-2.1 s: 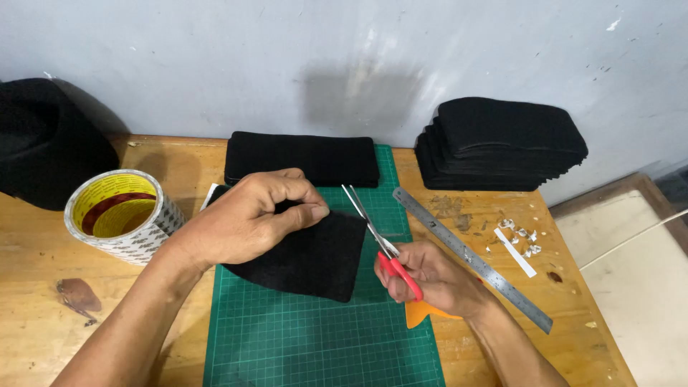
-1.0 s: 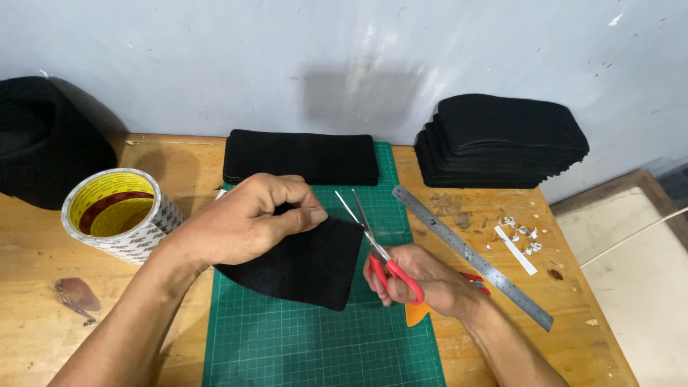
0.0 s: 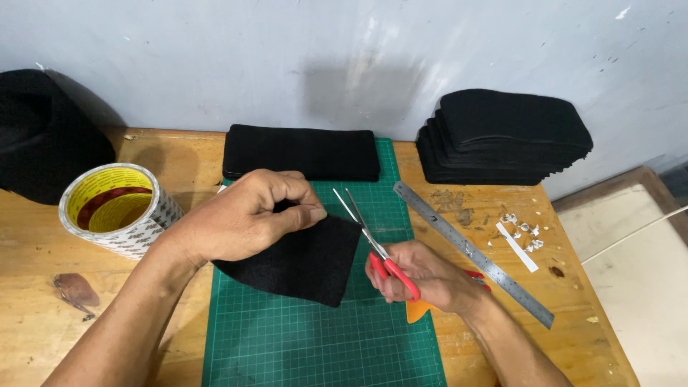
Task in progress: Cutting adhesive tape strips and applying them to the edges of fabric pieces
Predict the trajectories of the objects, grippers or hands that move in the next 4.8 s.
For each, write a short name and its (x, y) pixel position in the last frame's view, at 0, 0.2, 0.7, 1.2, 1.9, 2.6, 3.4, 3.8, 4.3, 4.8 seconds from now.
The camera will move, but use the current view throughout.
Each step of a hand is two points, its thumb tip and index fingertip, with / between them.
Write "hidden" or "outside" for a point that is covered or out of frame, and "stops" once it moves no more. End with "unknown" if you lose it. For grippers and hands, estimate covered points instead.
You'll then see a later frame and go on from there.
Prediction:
black fabric piece with taped edge: (290, 258) (288, 258) (285, 260) (282, 262) (282, 262) (283, 260) (281, 260) (293, 269) (289, 287) (289, 287)
red-handled scissors: (371, 240) (370, 240) (368, 247) (367, 253) (365, 252) (367, 251) (377, 242) (384, 227) (373, 232) (353, 241)
thin white tape offcut: hidden (384, 250) (380, 254) (379, 258) (379, 261) (380, 259) (390, 250) (397, 228) (401, 228) (375, 223)
left hand: (319, 213)/(311, 231) (318, 214)/(310, 232) (312, 218)/(312, 232) (309, 223)/(313, 235) (308, 222)/(311, 235) (310, 222)/(313, 232) (307, 221)/(311, 233) (319, 240)/(325, 248) (314, 222)/(325, 193) (325, 224)/(331, 220)
right hand: (382, 273)/(380, 289) (385, 286)/(385, 287) (384, 296)/(396, 292) (383, 304)/(406, 297) (381, 300)/(400, 298) (381, 299)/(397, 297) (391, 285)/(398, 288) (374, 265)/(388, 263) (373, 258)/(399, 241) (362, 273)/(381, 220)

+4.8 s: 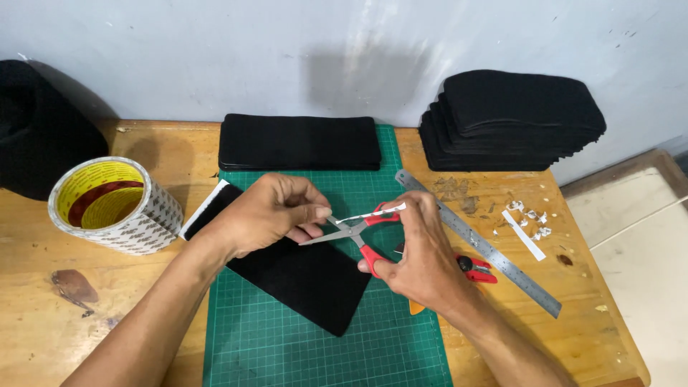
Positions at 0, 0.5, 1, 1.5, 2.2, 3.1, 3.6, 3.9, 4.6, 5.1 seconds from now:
red-handled scissors: (354, 232) (351, 240) (355, 247) (354, 247) (354, 253) stops
thin white tape offcut: (376, 213) (373, 232) (377, 227) (358, 182) (353, 190) (372, 224) (371, 222) (368, 228) (376, 223) (378, 222)
left hand: (325, 215)/(332, 210) (335, 228)/(335, 230) (360, 242)/(356, 243) (343, 204)/(337, 205) (342, 212)/(335, 214) (372, 233)/(374, 218) (370, 219)/(363, 214) (371, 213)/(370, 211) (374, 215)/(376, 220) (377, 215)/(378, 212)
right hand: (364, 264)/(382, 209) (367, 276)/(377, 225) (365, 282)/(374, 234) (374, 270)/(386, 266) (373, 257)/(367, 264) (376, 235)/(373, 228) (373, 233)/(370, 228) (366, 240)/(372, 229) (378, 228)/(380, 228) (383, 225)/(384, 223)

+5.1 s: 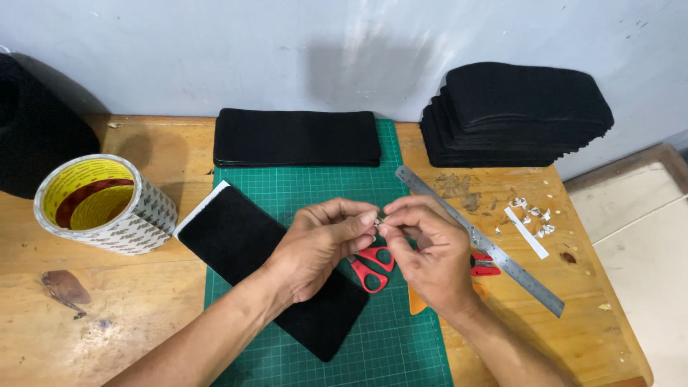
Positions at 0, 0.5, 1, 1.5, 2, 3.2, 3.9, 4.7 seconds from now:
red-handled scissors: (355, 260) (355, 260) (355, 260) (355, 260) (349, 251) (380, 232) (391, 226) (380, 227)
thin white tape offcut: (378, 221) (380, 218) (385, 217) (390, 216) (408, 222) hidden (498, 242) (498, 242)
left hand: (377, 214)/(379, 210) (378, 217)/(379, 216) (372, 224)/(381, 217) (322, 219)/(327, 207) (309, 230)/(312, 230) (385, 263)/(366, 247) (374, 269)/(367, 231) (366, 261)/(362, 212)
right hand: (384, 224)/(385, 223) (384, 224)/(379, 225) (390, 229)/(386, 226) (400, 217)/(397, 210) (411, 204)/(414, 231) (540, 189)/(547, 217) (391, 246)/(399, 243) (395, 253)/(393, 239)

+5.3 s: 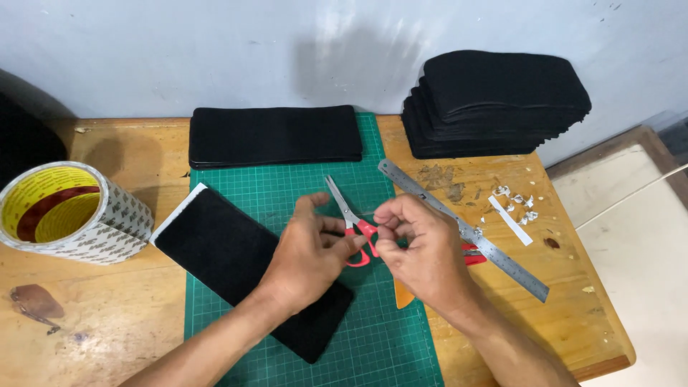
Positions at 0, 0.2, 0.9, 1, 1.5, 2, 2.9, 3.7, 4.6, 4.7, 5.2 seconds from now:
red-handled scissors: (350, 218) (345, 212) (330, 221) (325, 224) (328, 226) (327, 222) (325, 229) (322, 231) (323, 231) (322, 232) (314, 232)
red utility knife: (470, 254) (470, 254) (424, 259) (419, 252) (368, 232) (351, 228) (369, 235) (359, 251) (406, 240) (419, 231) (424, 218)
left hand: (366, 243)/(328, 203) (353, 227)/(350, 213) (328, 222)/(332, 228) (323, 226)/(328, 231) (327, 230)/(331, 231) (329, 228)/(331, 229) (328, 241)/(322, 220) (330, 228)/(321, 210) (328, 236)/(306, 221) (324, 244)/(310, 221) (299, 244)/(312, 230)
right hand: (384, 231)/(377, 221) (382, 232)/(376, 208) (418, 270)/(409, 252) (416, 262)/(404, 239) (371, 235)/(358, 214) (359, 236)/(345, 214) (355, 243)/(356, 209) (345, 257)/(346, 235) (399, 194)/(392, 189) (413, 185)/(396, 183) (421, 195)/(411, 158)

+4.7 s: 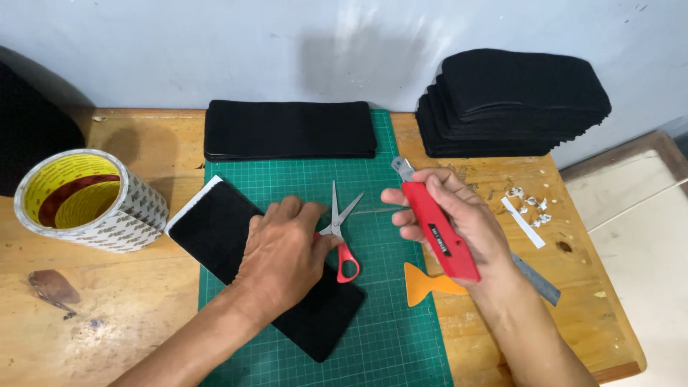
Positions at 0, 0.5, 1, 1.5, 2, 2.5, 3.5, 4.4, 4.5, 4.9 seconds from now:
red-handled scissors: (335, 227) (327, 227) (326, 220) (323, 215) (329, 231) (319, 225) (319, 219) (328, 222) stops
red utility knife: (439, 228) (444, 216) (428, 229) (402, 235) (374, 252) (374, 241) (374, 234) (421, 190) stops
left hand: (336, 239)/(323, 216) (313, 237)/(325, 224) (324, 234)/(341, 219) (344, 223)/(337, 216) (362, 245)/(339, 238) (364, 233)/(332, 232) (356, 220)/(346, 220) (334, 230)/(328, 222) stops
right hand: (429, 182)/(412, 180) (438, 193)/(428, 155) (426, 199)/(422, 184) (403, 212)/(386, 181) (374, 235)/(375, 208) (388, 234)/(363, 214) (370, 248)/(357, 195) (414, 190)/(416, 177) (414, 190)/(416, 175) (410, 190)/(410, 178)

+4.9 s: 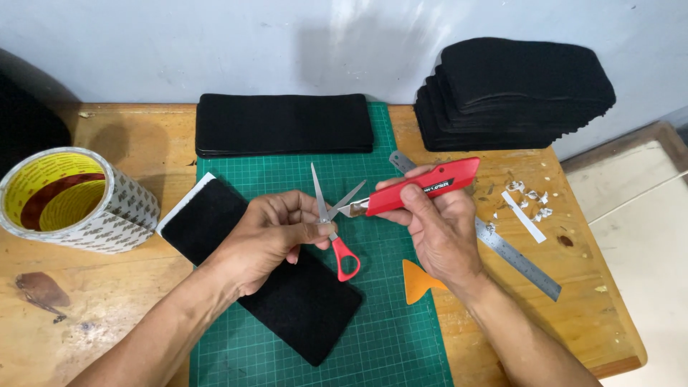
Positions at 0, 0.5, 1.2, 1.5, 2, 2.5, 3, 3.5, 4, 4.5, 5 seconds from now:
red utility knife: (416, 188) (419, 187) (421, 186) (424, 185) (416, 189) (419, 188) (426, 183) (418, 191) (423, 189) (413, 226) (415, 222)
right hand: (409, 188)/(409, 175) (410, 187)/(410, 174) (412, 187)/(413, 174) (414, 185)/(416, 171) (405, 192)/(406, 176) (407, 191)/(406, 176) (417, 185)/(417, 169) (406, 195)/(405, 179) (412, 193)/(410, 177) (384, 235)/(386, 219) (390, 234)/(391, 214)

